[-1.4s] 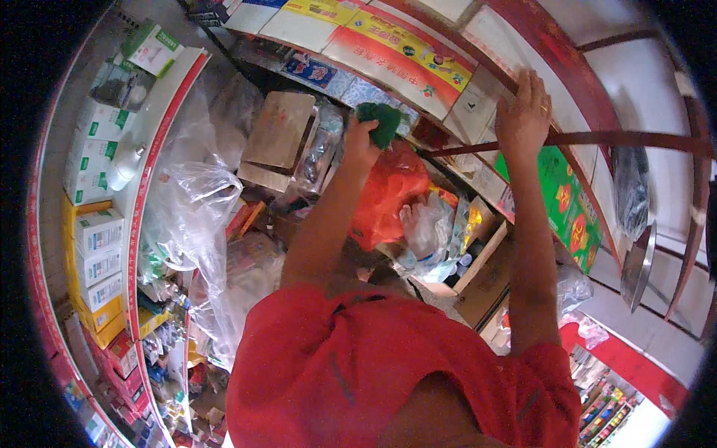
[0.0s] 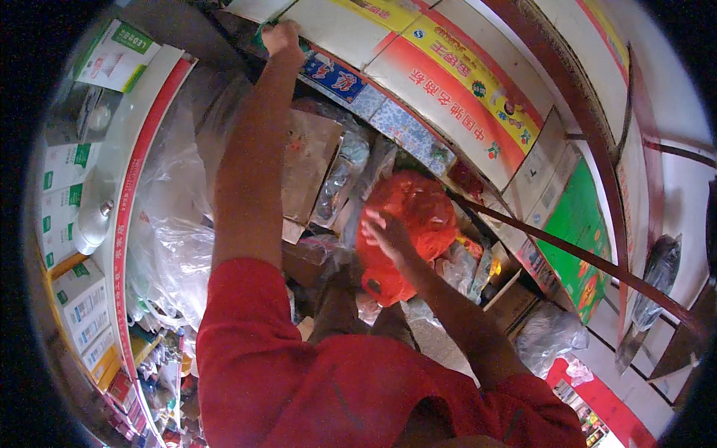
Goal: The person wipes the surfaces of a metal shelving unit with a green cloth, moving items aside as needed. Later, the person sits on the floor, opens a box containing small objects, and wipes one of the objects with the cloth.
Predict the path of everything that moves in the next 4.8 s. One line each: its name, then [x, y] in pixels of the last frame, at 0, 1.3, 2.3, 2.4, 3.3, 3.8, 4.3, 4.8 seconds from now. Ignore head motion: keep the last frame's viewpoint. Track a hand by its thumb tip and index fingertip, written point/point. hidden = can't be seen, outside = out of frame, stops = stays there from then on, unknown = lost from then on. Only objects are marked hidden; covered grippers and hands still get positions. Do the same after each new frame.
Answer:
green cloth: [267, 36] [494, 219] [582, 359] [590, 357] hidden hidden hidden hidden
left hand: [295, 38]/[291, 26] [502, 229]/[495, 212] [581, 374]/[598, 345] [584, 372]/[599, 344] unknown
right hand: [365, 219]/[365, 211] [469, 319]/[466, 309] [593, 356]/[599, 344] [597, 355]/[603, 346] unknown

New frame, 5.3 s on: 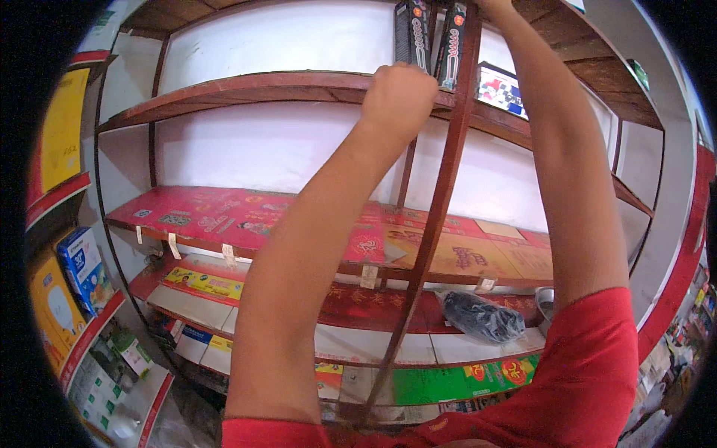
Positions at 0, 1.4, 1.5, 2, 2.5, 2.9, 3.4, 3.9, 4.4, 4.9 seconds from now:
green cloth: hidden [474, 92] [442, 96] [344, 86] [307, 73] [318, 82] [199, 110] [160, 145] [346, 195] [559, 283]
left hand: [413, 94]/[413, 94] [350, 248]/[350, 232] [349, 231]/[349, 215] [301, 136]/[300, 106] [310, 91]/[307, 55] [311, 94]/[320, 74] [187, 100]/[188, 99] [147, 142]/[162, 117] [323, 183]/[359, 154] [561, 271]/[567, 266]
right hand: outside [455, 105]/[438, 75] [435, 116]/[416, 90] [323, 97]/[307, 77] [327, 61]/[327, 41] [376, 96]/[366, 73] [372, 106]/[352, 79] [365, 103]/[346, 75] [437, 200]/[435, 153] [574, 279]/[563, 273]

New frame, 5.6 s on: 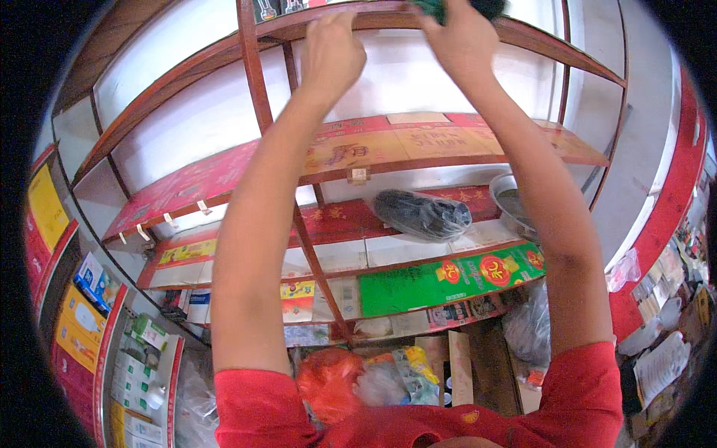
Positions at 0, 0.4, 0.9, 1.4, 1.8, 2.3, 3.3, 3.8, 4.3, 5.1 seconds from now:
green cloth: [459, 8] [353, 19] [372, 14] [528, 38] [608, 69] [640, 132] [543, 223] [532, 227] [534, 192] [532, 203]
left hand: [351, 38]/[351, 13] [321, 36]/[330, 8] [310, 30]/[314, 8] [284, 35]/[284, 15] [293, 31]/[295, 10] [399, 67]/[397, 43] [541, 202]/[537, 200] [524, 206]/[519, 204] [507, 190]/[516, 191] [516, 189]/[512, 190]
right hand: [429, 12]/[436, 3] [357, 33]/[357, 27] [378, 30]/[375, 22] [525, 45]/[527, 29] [610, 78]/[608, 73] [656, 121]/[645, 109] [550, 228]/[545, 215] [538, 229]/[531, 227] [549, 179]/[542, 177] [537, 198]/[536, 196]

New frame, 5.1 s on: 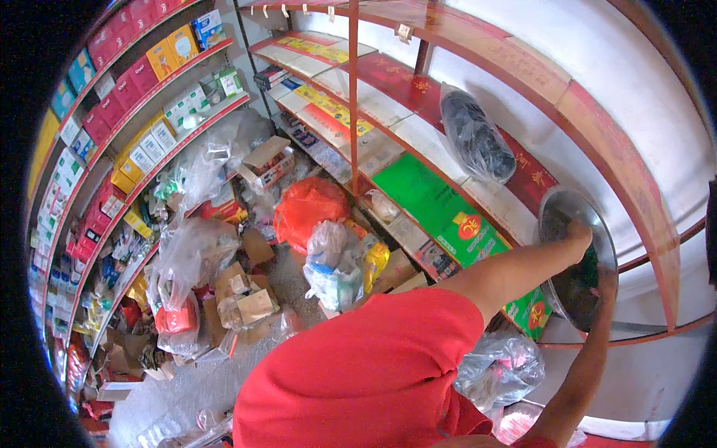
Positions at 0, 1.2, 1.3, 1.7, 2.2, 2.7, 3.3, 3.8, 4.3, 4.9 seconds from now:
green cloth: [587, 264] [599, 239] [599, 245] [593, 252] [585, 260] [578, 267] [572, 261] [604, 253] [605, 263] [610, 257]
left hand: [586, 226]/[583, 225] [598, 230]/[603, 240] [606, 246]/[611, 252] [596, 240]/[593, 252] [618, 250]/[616, 244] [603, 231]/[595, 233] [583, 235]/[580, 231] [598, 241]/[599, 245] [597, 233]/[602, 242] [595, 240]/[606, 253]
right hand: [597, 270]/[599, 268] [595, 242]/[603, 238] [607, 242]/[609, 243] [603, 246]/[603, 240] [619, 235]/[608, 233] [606, 239]/[593, 237] [571, 262]/[571, 246] [614, 246]/[609, 238] [612, 251]/[605, 258] [621, 254]/[616, 241]

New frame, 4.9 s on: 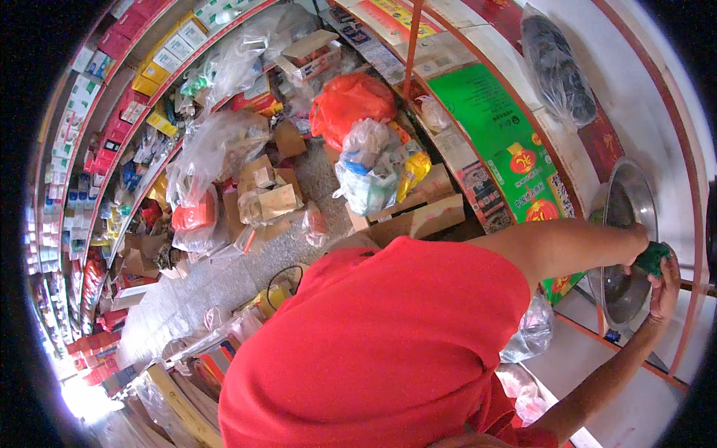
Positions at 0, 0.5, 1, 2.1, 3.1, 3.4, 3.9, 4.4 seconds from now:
green cloth: [652, 258] [655, 258] [657, 264] [657, 277] [665, 283] [667, 289] hidden hidden
left hand: [643, 231]/[648, 251] [663, 238]/[659, 241] [639, 286]/[636, 283] [642, 290]/[640, 285] [660, 288]/[659, 290] [648, 281]/[649, 275] [646, 270]/[647, 266] [653, 268]/[651, 263]
right hand: [665, 262]/[665, 246] [666, 258]/[651, 240] [660, 254]/[657, 246] [671, 255]/[662, 248] [681, 278]/[677, 254] [679, 267]/[678, 250] [670, 252]/[664, 246] [671, 256]/[663, 246]

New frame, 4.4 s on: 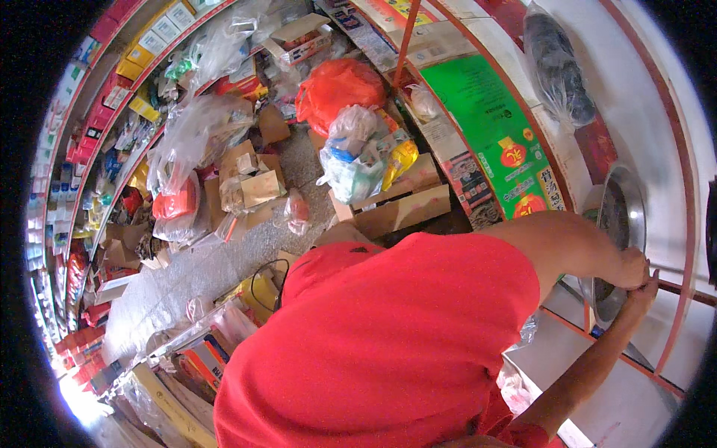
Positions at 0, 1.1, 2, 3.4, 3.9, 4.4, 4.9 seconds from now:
green cloth: hidden [633, 314] hidden [390, 225] [282, 169] [261, 170] [279, 99]
left hand: [633, 293]/[631, 289] [620, 309]/[619, 307] [625, 299]/[627, 294] [390, 232]/[393, 213] [263, 180]/[260, 173] [229, 150]/[233, 145] [228, 65]/[247, 67]
right hand: [652, 286]/[645, 276] [657, 303]/[650, 297] [627, 295]/[634, 295] [402, 228]/[402, 209] [302, 174]/[305, 157] [276, 167]/[289, 153] [354, 63]/[326, 64]

